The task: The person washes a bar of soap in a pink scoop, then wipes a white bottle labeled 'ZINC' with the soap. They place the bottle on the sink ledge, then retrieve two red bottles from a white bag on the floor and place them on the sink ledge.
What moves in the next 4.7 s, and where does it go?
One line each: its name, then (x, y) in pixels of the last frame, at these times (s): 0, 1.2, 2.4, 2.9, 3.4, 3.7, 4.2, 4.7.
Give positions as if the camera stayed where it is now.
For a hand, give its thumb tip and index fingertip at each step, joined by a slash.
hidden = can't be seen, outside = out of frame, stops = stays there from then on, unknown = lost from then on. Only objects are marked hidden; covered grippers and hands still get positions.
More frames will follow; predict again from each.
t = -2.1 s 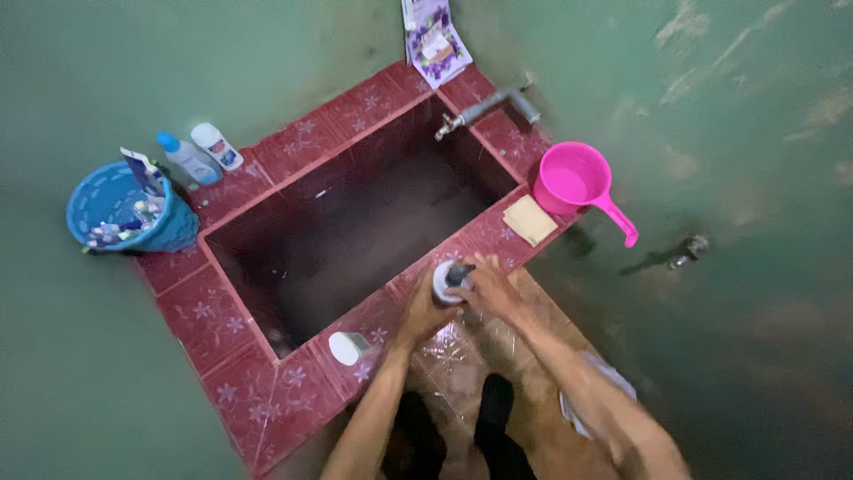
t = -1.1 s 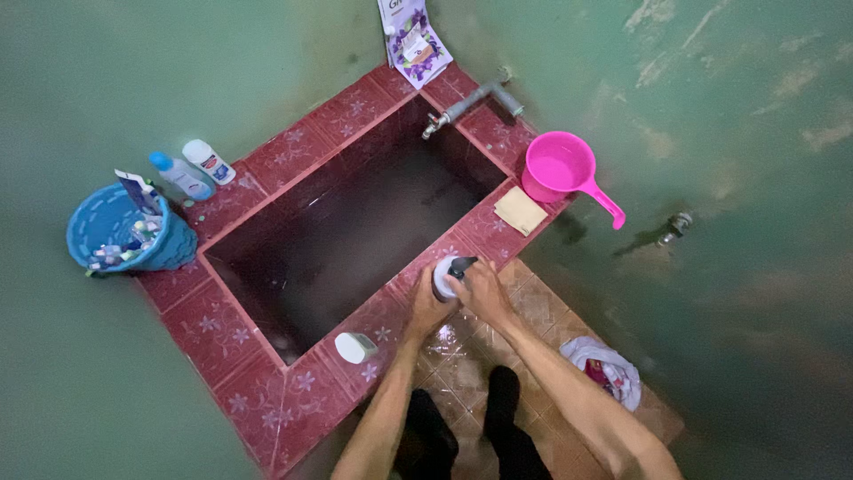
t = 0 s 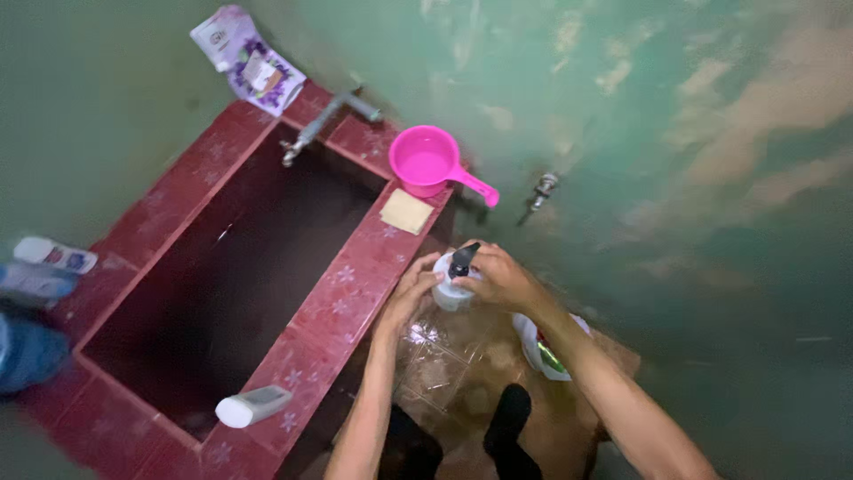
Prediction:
white pump bottle with black pump: (454, 280) (503, 231) (504, 232) (506, 232) stops
small metal tap: (542, 191) (528, 195) (530, 206) stops
left hand: (441, 274)/(441, 256) (492, 219)/(498, 221) (495, 219)/(499, 220) (495, 221)/(500, 219) stops
right hand: (457, 284)/(456, 268) (541, 191)/(534, 181) (544, 203)/(539, 199) (545, 202)/(542, 191) (537, 195)/(541, 194) (552, 210)/(538, 201) (542, 207)/(541, 196) (540, 196)/(546, 194)

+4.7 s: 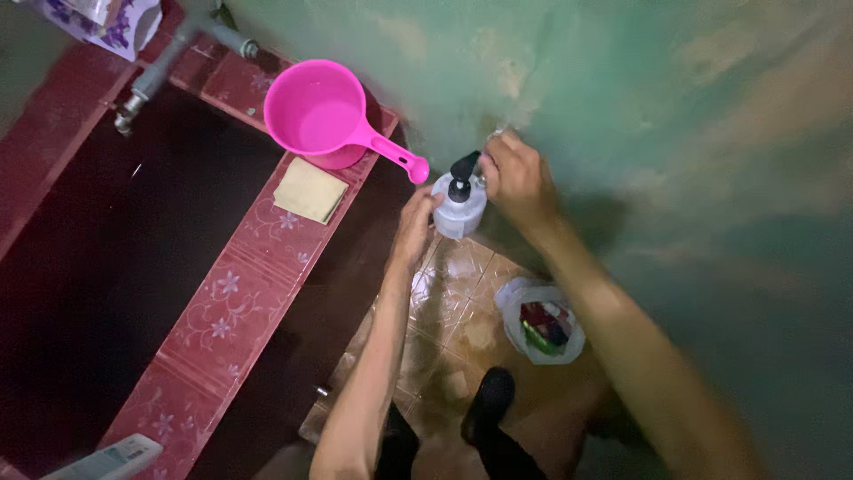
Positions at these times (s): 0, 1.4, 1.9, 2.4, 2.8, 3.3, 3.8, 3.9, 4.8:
white pump bottle with black pump: (458, 205) (255, 306) (251, 294) (251, 295) (246, 288) stops
pink plastic scoop: (317, 112) (317, 112) (317, 112) (317, 112) (317, 112) (320, 130) (323, 131) (326, 133) (305, 120)
pale yellow cloth: (311, 191) (311, 191) (311, 191) (311, 191) (311, 191) (311, 191) (319, 196) (316, 196) (323, 138)
small metal tap: (489, 156) (507, 155) stops
left hand: (438, 197)/(444, 188) (223, 322)/(231, 307) (219, 306)/(225, 286) (211, 309)/(215, 288) (246, 339)/(251, 336) (329, 225)/(315, 211) (336, 222)/(328, 212) (328, 219)/(325, 209) (337, 159)/(330, 154)
right hand: (483, 157)/(491, 153) (247, 348)/(244, 297) (225, 340)/(238, 291) (237, 336)/(254, 287) (279, 267)/(282, 238) (358, 148)/(366, 133) (352, 158)/(361, 132) (359, 167)/(368, 140) (341, 158)/(332, 149)

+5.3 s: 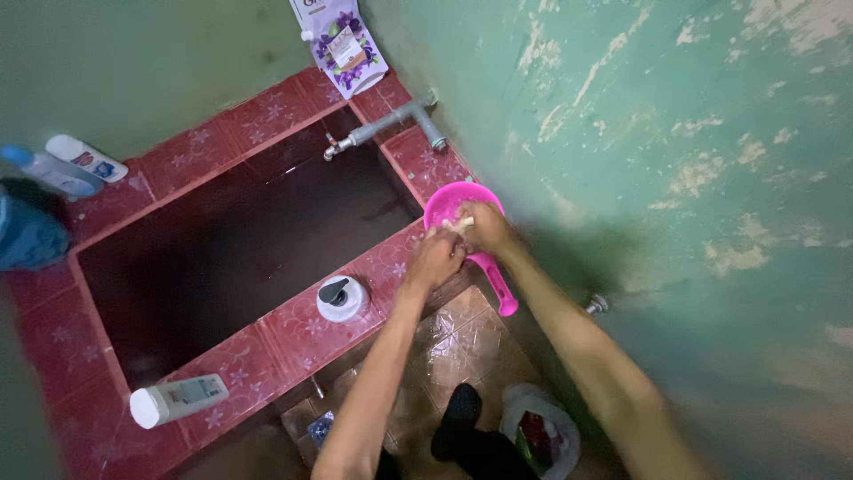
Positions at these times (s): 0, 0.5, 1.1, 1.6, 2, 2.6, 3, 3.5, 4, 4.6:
left hand: (461, 250)/(458, 244) (464, 252)/(459, 236) (449, 228)/(448, 231) (446, 226)/(446, 228) (446, 228)/(447, 221) (449, 225)/(453, 214) (448, 234)/(448, 235) (453, 238)/(452, 224) (454, 234)/(456, 231) (457, 212)/(439, 210)
right hand: (457, 230)/(459, 217) (457, 231)/(454, 217) (466, 233)/(462, 218) (462, 223)/(459, 211) (458, 229)/(470, 224) (465, 226)/(460, 212) (464, 229)/(473, 232) (470, 225)/(462, 202) (474, 232)/(467, 220) (474, 211)/(480, 201)

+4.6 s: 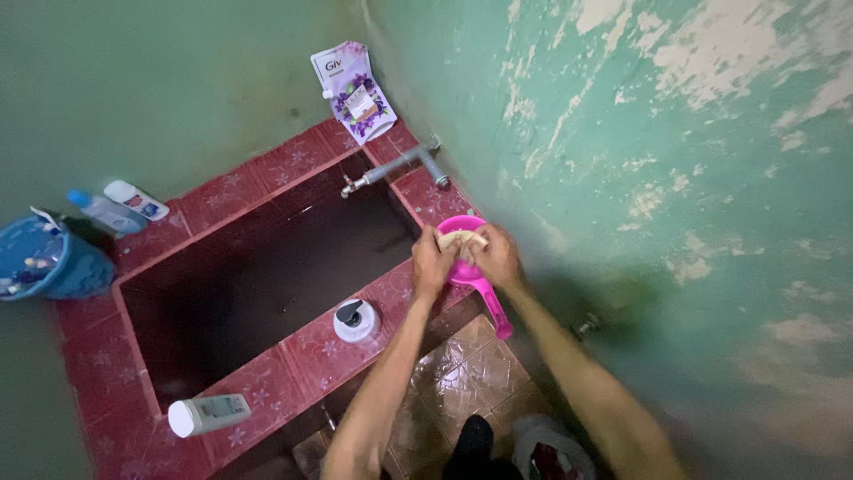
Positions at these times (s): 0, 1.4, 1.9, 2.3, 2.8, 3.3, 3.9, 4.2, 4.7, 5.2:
pale yellow cloth: (461, 241) (469, 256) (470, 259) (463, 261) (454, 266) (450, 269) (447, 269) (448, 268) (450, 265) (459, 268)
left hand: (456, 242)/(439, 240) (458, 253)/(460, 246) (456, 269)/(460, 247) (447, 263)/(449, 251) (441, 269)/(447, 253) (444, 264)/(448, 254) (435, 262)/(434, 265) (441, 266)/(436, 267) (445, 271)/(441, 268) (453, 257)/(457, 245)
right hand: (472, 242)/(477, 233) (471, 263)/(474, 252) (469, 268)/(476, 253) (487, 259)/(491, 240) (479, 254)/(482, 240) (450, 278)/(442, 274) (445, 278)/(446, 253) (451, 266)/(450, 254) (450, 260)/(450, 254) (459, 267)/(455, 254)

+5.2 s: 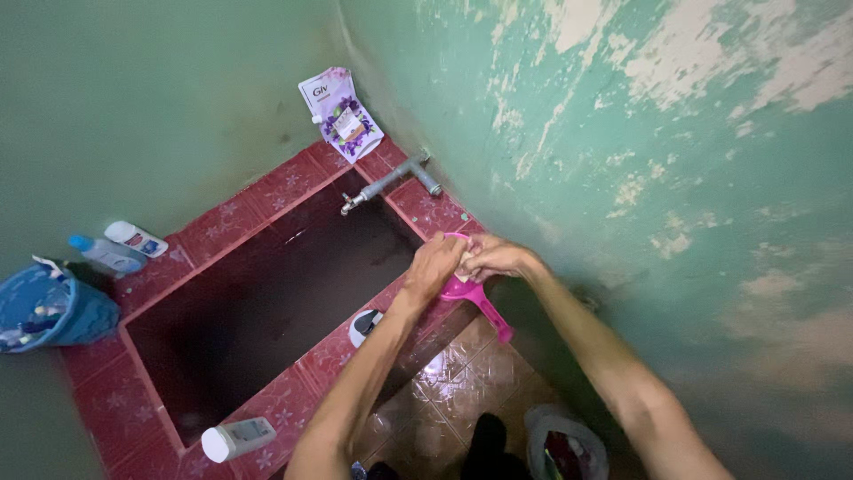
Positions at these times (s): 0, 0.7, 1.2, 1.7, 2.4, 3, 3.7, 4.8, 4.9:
pale yellow cloth: (464, 268) (457, 265) (454, 263) (452, 264) (417, 381) outside (268, 478) (289, 425) (289, 426)
left hand: (457, 258)/(459, 246) (447, 264)/(446, 265) (453, 278)/(452, 276) (448, 276)/(450, 250) (415, 371)/(408, 345) (309, 470)/(295, 438) (288, 453)/(266, 439) (307, 428)/(299, 406) (307, 428)/(299, 407)
right hand: (464, 267)/(458, 255) (453, 273)/(462, 268) (456, 263)/(467, 265) (458, 275)/(461, 252) (433, 363)/(437, 340) (327, 439)/(327, 415) (314, 441)/(324, 421) (325, 419)/(318, 401) (327, 420)/(317, 402)

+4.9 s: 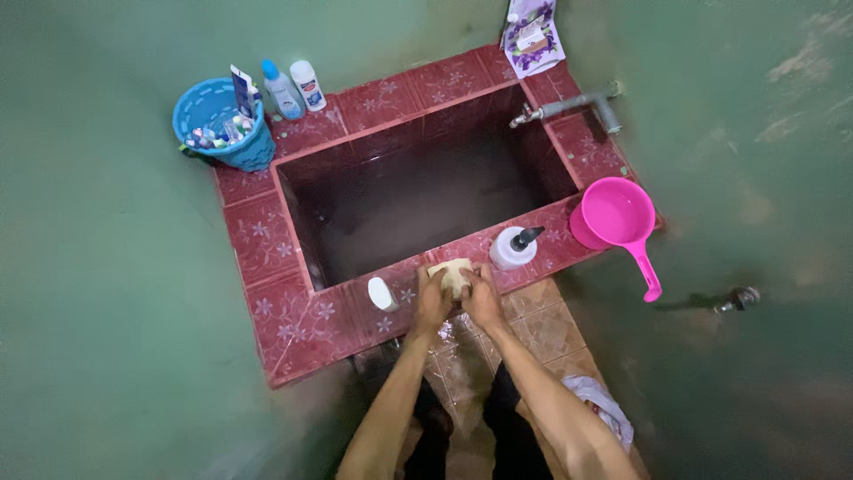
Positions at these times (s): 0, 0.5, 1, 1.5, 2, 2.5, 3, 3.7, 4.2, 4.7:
pale yellow cloth: (452, 276) (453, 277) (445, 278) (446, 284) (446, 284) (446, 284) (439, 284) (462, 273) (506, 240) (559, 265)
white ZINC bottle: (382, 295) (382, 295) (382, 295) (382, 295) (389, 291) (401, 299) (397, 298) (424, 298) (467, 284) (501, 283)
left hand: (449, 288)/(445, 268) (453, 286)/(446, 268) (445, 313)/(441, 294) (389, 316)/(369, 305) (392, 311)/(372, 281) (397, 310)/(390, 288) (395, 295)/(389, 282) (423, 297)/(402, 271) (476, 285)/(443, 246) (527, 291)/(488, 246)
right hand: (467, 288)/(462, 269) (467, 292)/(463, 271) (461, 295)/(461, 270) (421, 311)/(418, 293) (376, 301)/(385, 277) (393, 293)/(396, 267) (454, 273)/(449, 255) (466, 270)/(467, 261) (501, 262)/(500, 232) (556, 295)/(556, 253)

